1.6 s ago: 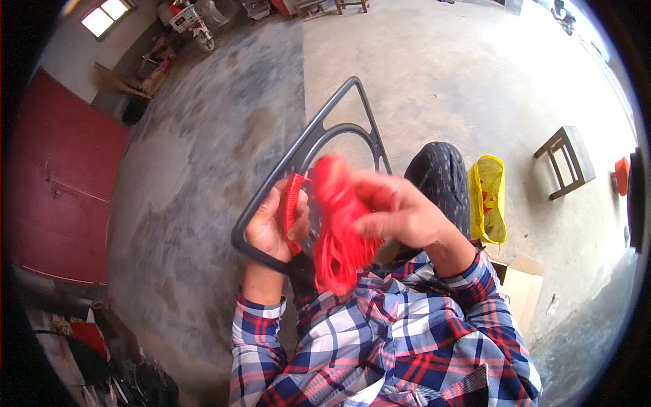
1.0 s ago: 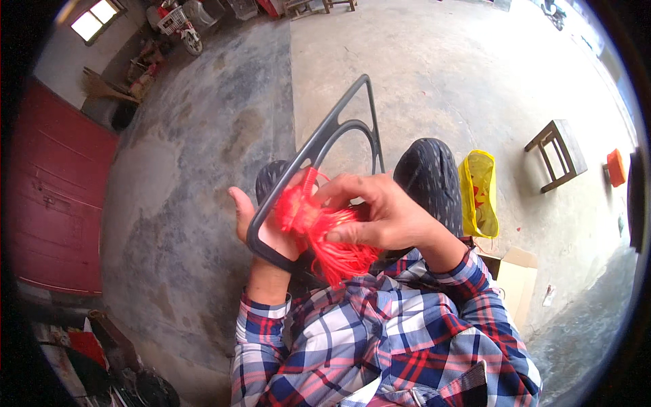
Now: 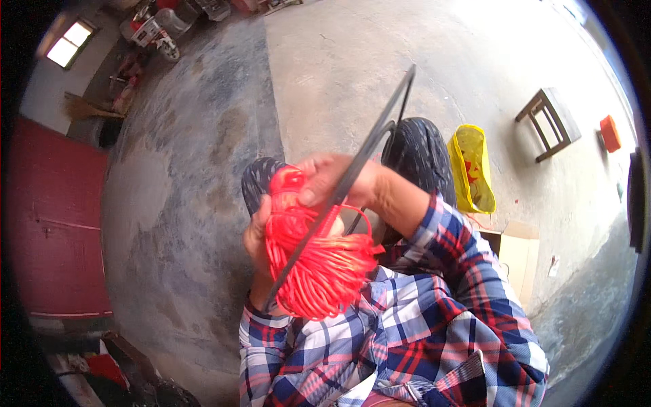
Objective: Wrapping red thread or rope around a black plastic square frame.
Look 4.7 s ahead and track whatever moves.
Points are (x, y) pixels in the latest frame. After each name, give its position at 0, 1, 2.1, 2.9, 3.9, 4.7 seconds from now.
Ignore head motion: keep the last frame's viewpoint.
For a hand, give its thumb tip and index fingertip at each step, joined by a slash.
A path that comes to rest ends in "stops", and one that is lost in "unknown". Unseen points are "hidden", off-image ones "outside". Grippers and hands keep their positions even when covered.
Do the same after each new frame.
black plastic square frame: (346, 188) (279, 189) (314, 183) (311, 187) (311, 186) (323, 196)
bundle of red cord: (310, 249) (423, 134) (300, 145) (299, 141) (354, 217) (366, 189)
left hand: (256, 196)/(300, 192) (237, 210)/(242, 184) (293, 233)/(300, 212) (301, 236)/(303, 213) (270, 223)/(294, 217) (283, 208)/(289, 210)
right hand: (296, 187)/(283, 200) (411, 95)/(396, 102) (333, 121)/(320, 115) (311, 168)/(314, 126) (351, 184)/(329, 197) (364, 157)/(350, 170)

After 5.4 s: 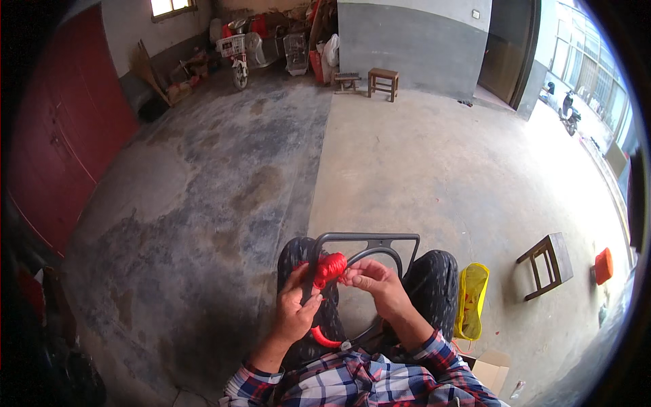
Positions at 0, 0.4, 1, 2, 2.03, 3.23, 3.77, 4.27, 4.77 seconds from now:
black plastic square frame: (356, 293) (366, 291) (357, 291) (363, 293) (361, 290) (340, 292) (361, 292) (364, 292) (340, 288)
bundle of red cord: (330, 270) (337, 272) (382, 307) (328, 274) (324, 272) (408, 312) (323, 271) (386, 266) (416, 334)
left hand: (319, 296)/(320, 283) (333, 299)/(335, 282) (326, 289)/(331, 287) (324, 300)/(322, 298) (321, 300)/(319, 299) (303, 286)/(305, 296) (326, 302)/(325, 296) (329, 298)/(330, 289) (309, 284)/(310, 290)
right hand: (354, 280)/(350, 264) (333, 292)/(344, 266) (387, 305)/(374, 278) (351, 284)/(343, 268) (356, 284)/(347, 269) (403, 289)/(394, 291) (364, 284)/(356, 268) (416, 263)/(413, 242) (419, 314)/(402, 313)

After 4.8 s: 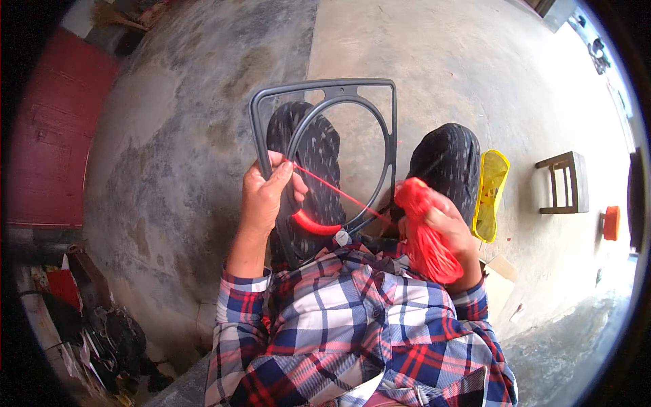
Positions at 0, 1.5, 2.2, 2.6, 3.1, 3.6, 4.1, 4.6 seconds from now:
black plastic square frame: (331, 163) (327, 164) (357, 169) (369, 173) (335, 161) (343, 164) (357, 169) (345, 163)
bundle of red cord: (425, 230) (420, 230) (320, 145) (335, 139) (407, 226) (361, 166) (312, 137) (384, 137)
left hand: (291, 161)/(294, 168) (287, 162)/(291, 164) (315, 179)/(311, 177) (334, 185)/(337, 169) (292, 163)/(294, 160) (302, 168)/(302, 161) (311, 171)/(309, 153) (297, 170)/(293, 164)
right hand: (430, 203)/(409, 199) (439, 215)/(394, 200) (355, 152)/(339, 134) (338, 164)/(349, 121) (423, 216)/(381, 180) (356, 142)/(355, 143) (357, 146)/(354, 126) (405, 159)/(389, 112)

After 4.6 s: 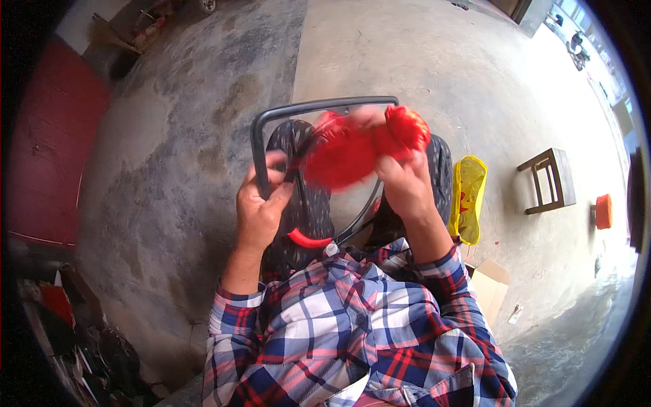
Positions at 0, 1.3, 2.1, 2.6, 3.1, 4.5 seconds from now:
black plastic square frame: (331, 175) (332, 178) (327, 179) (306, 176) (332, 179) (296, 184)
bundle of red cord: (361, 146) (295, 155) (381, 220) (408, 176) (301, 155) (436, 211)
left hand: (287, 183)/(284, 178) (301, 188)/(290, 155) (291, 181)/(296, 183) (268, 184)/(274, 188) (301, 192)/(295, 192) (258, 184)/(265, 187)
right hand: (380, 162)/(366, 125) (302, 176)/(299, 141) (407, 214)/(358, 191) (433, 141)/(409, 141) (331, 161)/(321, 146) (444, 176)/(430, 173)

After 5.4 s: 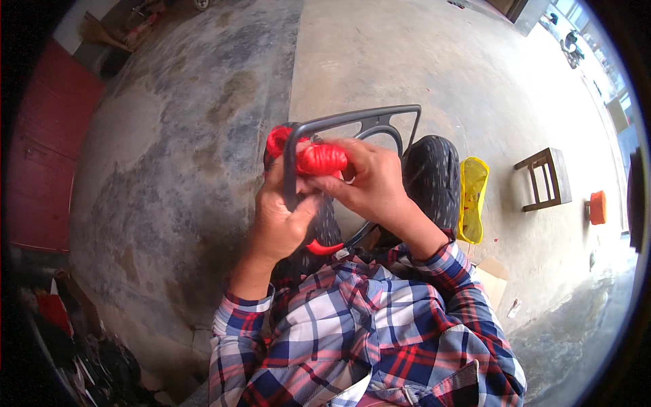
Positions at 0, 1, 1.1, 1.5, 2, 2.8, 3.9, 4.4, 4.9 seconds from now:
black plastic square frame: (351, 183) (337, 185) (335, 182) (302, 184) (334, 181) (339, 182) (336, 183) (345, 184) (337, 183)
bundle of red cord: (310, 155) (321, 154) (338, 145) (450, 221) (340, 171) (348, 137) (326, 163) (305, 160) (351, 154)
left hand: (322, 195)/(309, 149) (306, 186)/(303, 180) (303, 184)/(298, 177) (267, 181)/(270, 183) (299, 193)/(297, 193) (298, 190)/(279, 146) (298, 192)/(296, 193) (317, 192)/(312, 150) (302, 184)/(292, 163)
right hand: (319, 182)/(328, 142) (343, 176)/(340, 141) (361, 164)/(365, 130) (493, 187)/(444, 188) (335, 165)/(343, 156) (379, 148)/(385, 115) (321, 162)/(319, 141) (332, 181)/(342, 141) (370, 177)/(386, 143)

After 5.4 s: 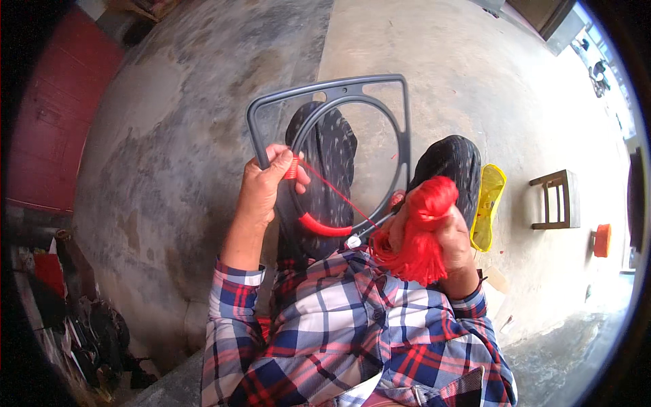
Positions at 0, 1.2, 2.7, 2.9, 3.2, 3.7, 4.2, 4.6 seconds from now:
black plastic square frame: (336, 163) (378, 178) (348, 157) (359, 160) (376, 172) (345, 162) (323, 159) (345, 156)
bundle of red cord: (419, 232) (339, 164) (342, 150) (334, 152) (332, 169) (366, 133) (387, 198) (353, 161)
left hand: (293, 149)/(298, 158) (299, 161)/(347, 178) (310, 170)/(330, 161) (294, 162)/(342, 172) (289, 168)/(347, 178) (286, 172)/(316, 158) (279, 157)/(304, 165) (311, 168)/(332, 160)
right hand: (466, 221)/(419, 202) (392, 182)/(363, 137) (341, 154)/(347, 133) (355, 159)/(339, 139) (375, 165)/(365, 122) (412, 148)/(412, 105) (387, 189)/(392, 165) (340, 156)/(353, 135)

